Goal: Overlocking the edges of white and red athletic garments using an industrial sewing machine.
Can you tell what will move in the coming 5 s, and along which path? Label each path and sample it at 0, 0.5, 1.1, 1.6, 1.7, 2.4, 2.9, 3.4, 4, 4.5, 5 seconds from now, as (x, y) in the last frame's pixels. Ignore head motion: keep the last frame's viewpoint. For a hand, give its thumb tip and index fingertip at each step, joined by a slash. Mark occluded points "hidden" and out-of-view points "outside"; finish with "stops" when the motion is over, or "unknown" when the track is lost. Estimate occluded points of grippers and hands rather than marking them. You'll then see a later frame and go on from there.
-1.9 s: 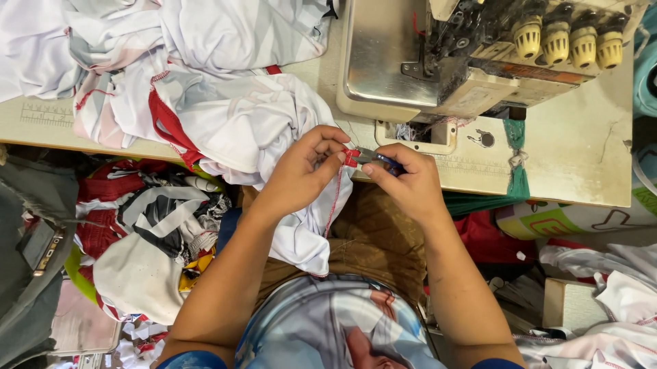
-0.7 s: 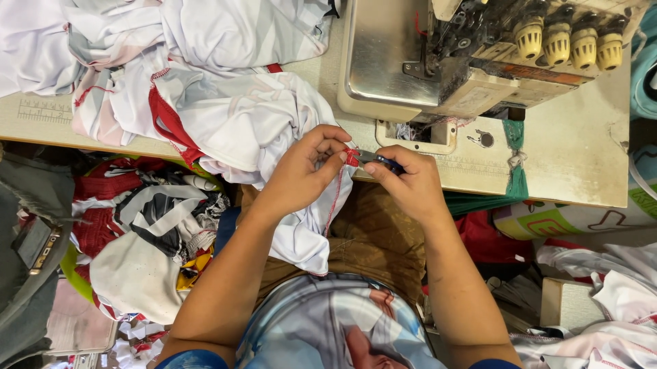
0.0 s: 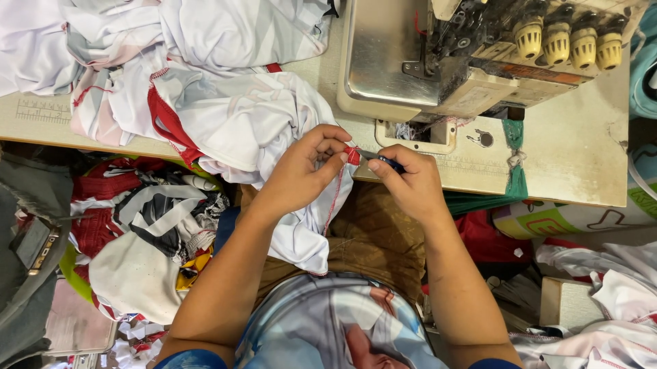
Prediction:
dark blue thread snips: (382, 160) (380, 158) (389, 156) (438, 142) (437, 140) (402, 173) stops
left hand: (342, 158)/(349, 139) (341, 159)/(348, 141) (343, 161)/(349, 142) (364, 173)/(370, 164) (372, 171)/(375, 160) (365, 164)/(372, 161) (365, 163)/(365, 166) stops
right hand: (371, 160)/(376, 165) (369, 164)/(374, 166) (382, 157)/(383, 162) (432, 143)/(429, 148) (430, 144)/(427, 148) (401, 179)/(403, 172) (402, 175)/(403, 167) (399, 172)/(401, 167) stops

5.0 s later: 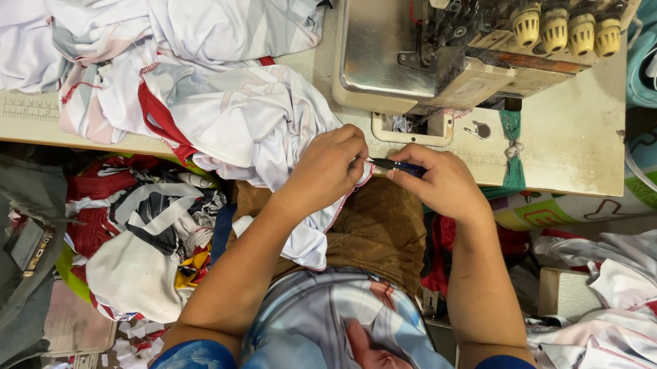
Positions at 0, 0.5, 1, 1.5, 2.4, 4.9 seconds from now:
dark blue thread snips: (397, 166) (398, 166) (398, 168) (402, 164) (450, 152) (548, 121)
white jersey with red trim and stitching: (250, 131) (250, 132) (251, 132) (251, 132) (265, 136) (339, 297)
left hand: (361, 162)/(358, 164) (361, 162)/(358, 163) (361, 162)/(358, 163) (361, 163)/(358, 163) (352, 156)/(354, 147) (152, 208)/(168, 161)
right hand: (393, 172)/(393, 161) (394, 172)/(394, 160) (394, 175)/(392, 162) (397, 172)/(396, 161) (432, 149)/(431, 140) (572, 276)/(549, 256)

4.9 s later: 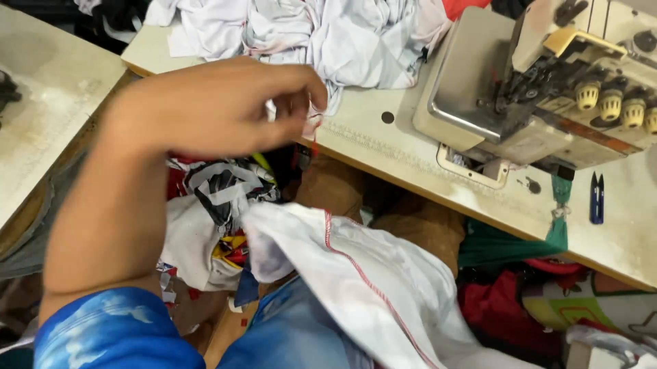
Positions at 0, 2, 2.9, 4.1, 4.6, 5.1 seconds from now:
white jersey with red trim and stitching: (375, 282) (352, 256) stops
white number 12 jersey with red cuffs: (370, 43) (385, 103) (343, 90) (318, 97) (376, 76) (391, 58)
right hand: (598, 306)/(579, 287) (424, 259)/(430, 255) (404, 207)/(402, 194) (347, 208)/(347, 215) (478, 168)/(474, 156) (463, 166)/(463, 165)

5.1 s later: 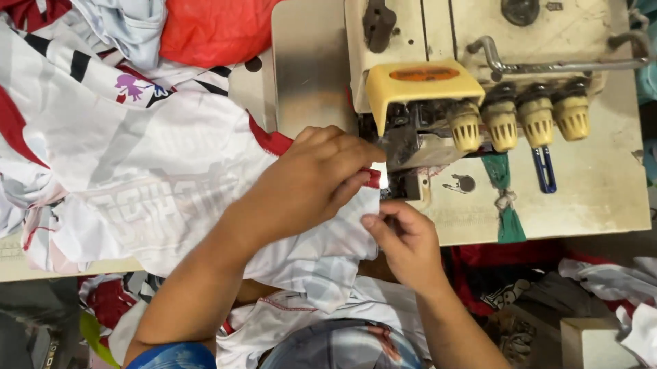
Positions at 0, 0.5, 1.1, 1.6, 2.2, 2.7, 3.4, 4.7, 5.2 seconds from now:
white number 12 jersey with red cuffs: (174, 184) (182, 158) (187, 156) (190, 167) (231, 175) (217, 172) (247, 194) (263, 223) (287, 193)
left hand: (366, 183)/(384, 167) (364, 171)/(367, 157) (353, 153)/(365, 148) (356, 160)/(359, 151) (329, 64)/(328, 64) (257, 250)/(233, 185) (352, 183)/(362, 177) (360, 186)/(361, 147) (340, 64)/(341, 20)
right hand: (367, 221)/(369, 217) (368, 226)/(377, 171) (377, 209)/(382, 173) (377, 257)/(371, 254) (369, 220)/(373, 234) (372, 215)/(362, 205) (374, 237)/(369, 216) (385, 341)/(373, 331) (378, 295)/(368, 293)

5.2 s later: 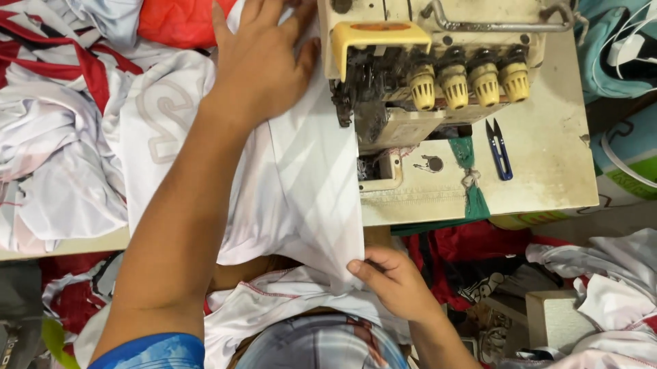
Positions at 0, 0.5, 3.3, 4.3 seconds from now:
dark blue thread snips: (499, 150) (499, 150) (499, 150) (334, 170)
white number 12 jersey with red cuffs: (262, 164) (259, 136) hidden (141, 122)
left hand: (311, 39)/(312, 0) outside unknown
right hand: (352, 266)/(343, 266) (343, 199)/(346, 209) (468, 163)/(469, 166) (353, 185)/(347, 139)

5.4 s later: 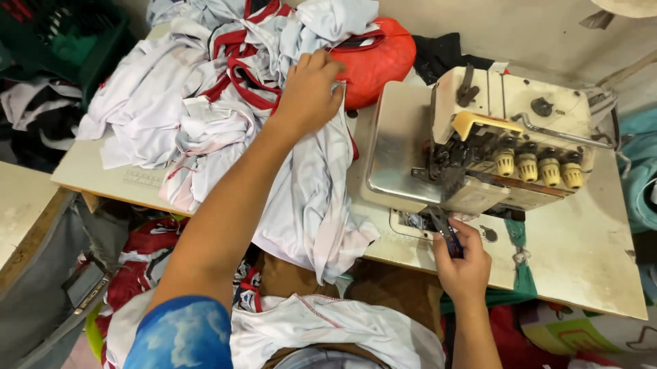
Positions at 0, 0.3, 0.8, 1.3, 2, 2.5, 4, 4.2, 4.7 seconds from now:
dark blue thread snips: (447, 232) (447, 232) (431, 251) (377, 258) (556, 251) (562, 257) stops
white number 12 jersey with red cuffs: (313, 190) (319, 195) (307, 194) (308, 186) (306, 188) (319, 331) hidden hidden hidden
white lettered jersey with red collar: (216, 138) (216, 138) (216, 138) (216, 138) (216, 138) (216, 138) (249, 180) (251, 179) (243, 176)
left hand: (340, 90)/(343, 73) (350, 100)/(350, 102) (359, 226)/(367, 233) (357, 226)/(367, 233) (361, 244)/(359, 240) outside (367, 253)/(379, 231) (377, 258)/(376, 245) (305, 242)/(315, 239)
right hand: (437, 238)/(449, 223) (439, 236)/(449, 221) (420, 248)/(419, 233) (372, 262)/(370, 248) (550, 257)/(567, 243) (439, 325)/(439, 279) (369, 251)/(367, 259) (370, 261)/(367, 265) (343, 293)/(345, 299)

